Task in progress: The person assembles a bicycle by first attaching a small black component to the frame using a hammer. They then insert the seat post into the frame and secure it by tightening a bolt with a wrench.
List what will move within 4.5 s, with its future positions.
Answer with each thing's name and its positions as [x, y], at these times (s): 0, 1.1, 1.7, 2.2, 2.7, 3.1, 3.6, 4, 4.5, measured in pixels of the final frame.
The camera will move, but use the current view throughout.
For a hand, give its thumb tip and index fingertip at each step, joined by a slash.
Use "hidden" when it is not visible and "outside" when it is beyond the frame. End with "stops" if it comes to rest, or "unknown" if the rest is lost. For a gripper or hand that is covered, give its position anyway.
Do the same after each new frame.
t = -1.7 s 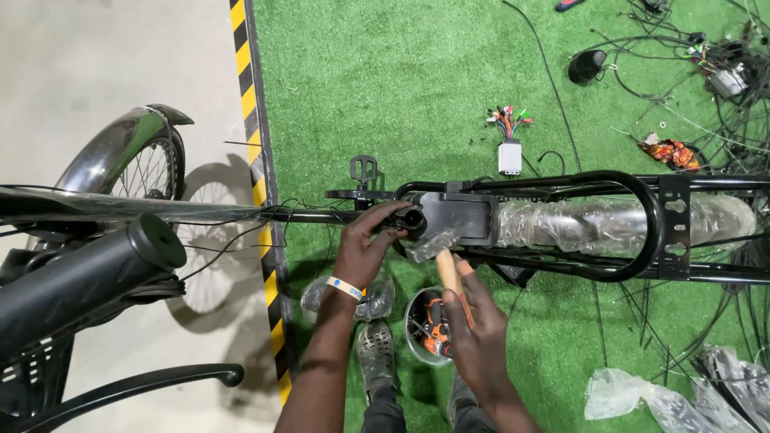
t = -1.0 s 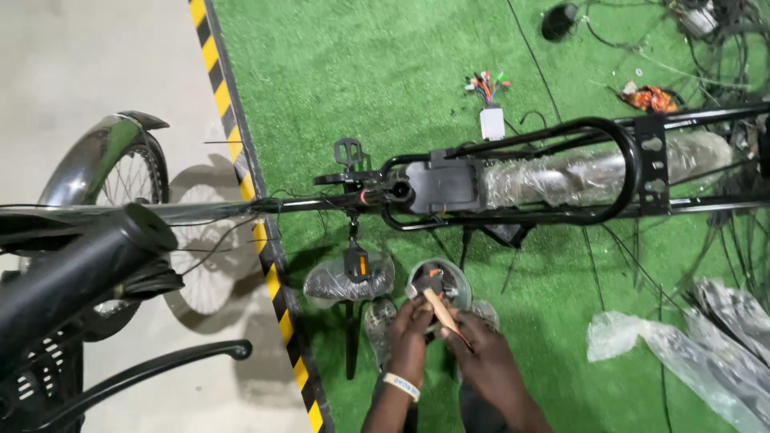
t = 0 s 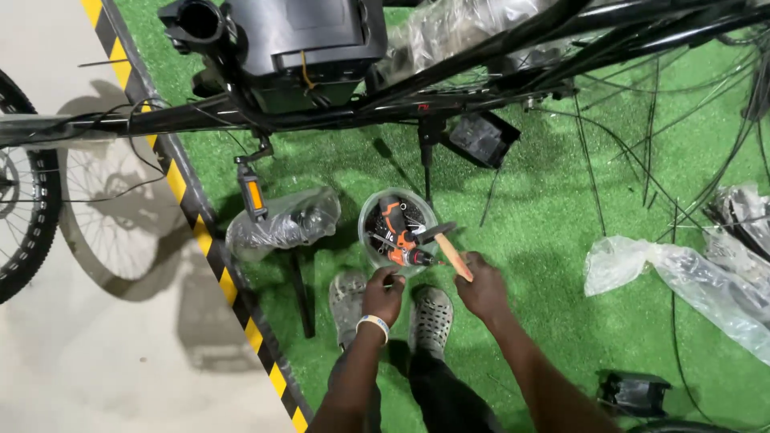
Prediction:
hammer with wooden and red handle: [454, 257] [481, 237] [445, 248] [442, 241] stops
orange and black cordless drill: [401, 238] [414, 237] [405, 256] [421, 248] [470, 249] [470, 247] [464, 254] stops
small silver wrench: hidden hidden hidden hidden [413, 238] [409, 228] [416, 243] [393, 245] [380, 258]
left hand: [402, 276]/[396, 270] [398, 256]/[410, 244] [396, 250]/[406, 241] [404, 238]/[420, 235] [407, 239]/[406, 233] [402, 250]/[407, 236] [398, 262]/[409, 250] [383, 249]/[385, 243] [367, 258]/[369, 262]
right hand: [456, 278]/[462, 262] [475, 249]/[481, 249] [447, 250]/[456, 235] [427, 278]/[449, 254] [475, 241]/[493, 238] [467, 236]/[493, 229] [417, 243]/[418, 235] [394, 253]/[396, 243] [380, 264]/[381, 253]

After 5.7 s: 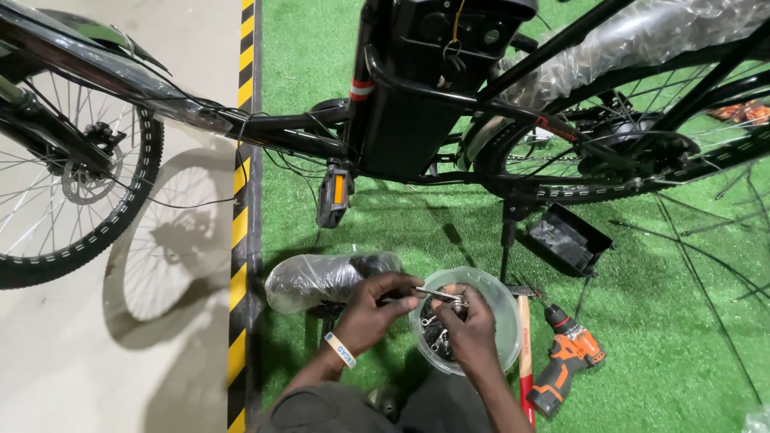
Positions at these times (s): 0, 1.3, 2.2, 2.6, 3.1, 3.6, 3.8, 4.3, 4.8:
plastic-wrapped saddle with seat post: [328, 281] [328, 281] [341, 293] [363, 312] [475, 211] outside outside outside outside
small silver wrench: [438, 295] [431, 312] [428, 320] [471, 318] hidden hidden hidden hidden hidden
left hand: [416, 305]/[421, 285] [410, 303]/[406, 297] [348, 354]/[342, 359] [345, 364]/[331, 363] [380, 285]/[380, 267] [480, 76]/[502, 9] outside outside outside
right hand: [436, 306]/[441, 296] [416, 317]/[422, 304] [413, 314]/[408, 316] [446, 304]/[449, 309] [630, 285]/[584, 251] [530, 31]/outside outside unknown

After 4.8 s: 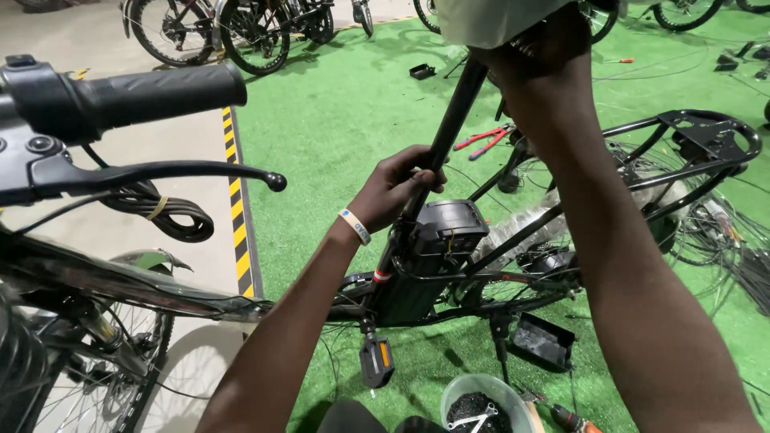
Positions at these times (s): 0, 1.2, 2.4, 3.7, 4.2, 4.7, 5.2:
plastic-wrapped saddle with seat post: [505, 18] outside outside outside outside [505, 2] [469, 91]
left hand: [432, 173]/[443, 153] [427, 174]/[439, 159] [422, 173]/[433, 165] [421, 175]/[433, 166] [435, 147]/[445, 141] [423, 189]/[432, 174] [411, 188]/[423, 180]
right hand: [496, 57]/[523, 32] [473, 45]/[499, 18] [467, 59]/[486, 37] [463, 77]/[473, 57] [483, 62]/[493, 44] [459, 110]/[467, 92] [440, 166]/[446, 150]

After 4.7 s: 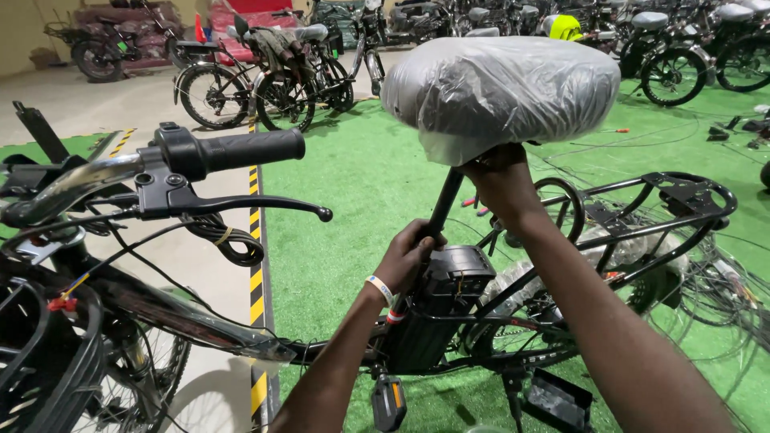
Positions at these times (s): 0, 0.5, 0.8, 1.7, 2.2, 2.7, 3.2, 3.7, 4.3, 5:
plastic-wrapped saddle with seat post: [498, 94] [471, 159] [470, 164] [479, 170] [472, 180] [475, 180] [472, 181] stops
small silver wrench: hidden hidden hidden [436, 323] [440, 288] [434, 293] [428, 289] [420, 318] [435, 308] [432, 314]
left hand: [433, 239]/[441, 226] [421, 238]/[433, 231] [423, 237]/[435, 226] [428, 239]/[436, 232] [426, 245]/[433, 235] [421, 252]/[431, 245] [421, 248]/[432, 246] [425, 247]/[435, 240] stops
right hand: [464, 173]/[470, 159] [447, 220]/[453, 206] [451, 234]/[456, 221] [448, 272]/[447, 296] [442, 280]/[442, 292] [426, 279]/[435, 281] [425, 284]/[437, 273] [420, 300]/[440, 288] [448, 298]/[446, 294] [471, 323]/[434, 308]

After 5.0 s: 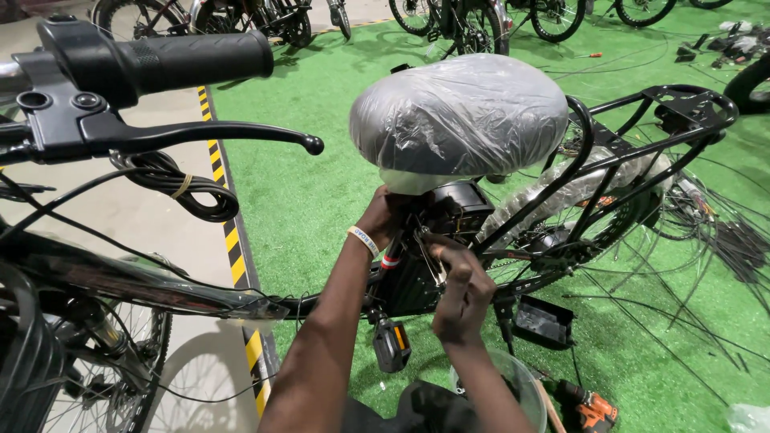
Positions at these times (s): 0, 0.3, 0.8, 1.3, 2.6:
small silver wrench: [432, 259] [434, 243] [433, 253] stops
right hand: [476, 263]/[432, 252] [445, 220]/[442, 239] [431, 245]/[425, 245] [426, 256]/[426, 260] [423, 264]/[430, 276]

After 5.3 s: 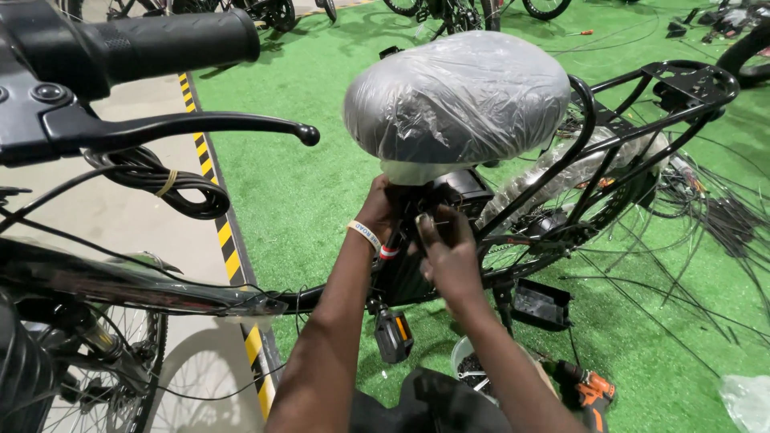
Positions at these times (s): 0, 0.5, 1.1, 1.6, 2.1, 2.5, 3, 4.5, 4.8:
small silver wrench: [422, 231] [436, 251] [430, 237] [434, 249] [429, 244] [435, 235] [439, 242] [431, 237] [430, 236]
right hand: [417, 230]/[428, 218] [427, 219]/[424, 218] [440, 217]/[427, 206] [437, 236]/[432, 217] [419, 246]/[418, 222] [437, 253]/[448, 247] [428, 255]/[434, 252] [427, 249]/[436, 253] [434, 256]/[450, 261]

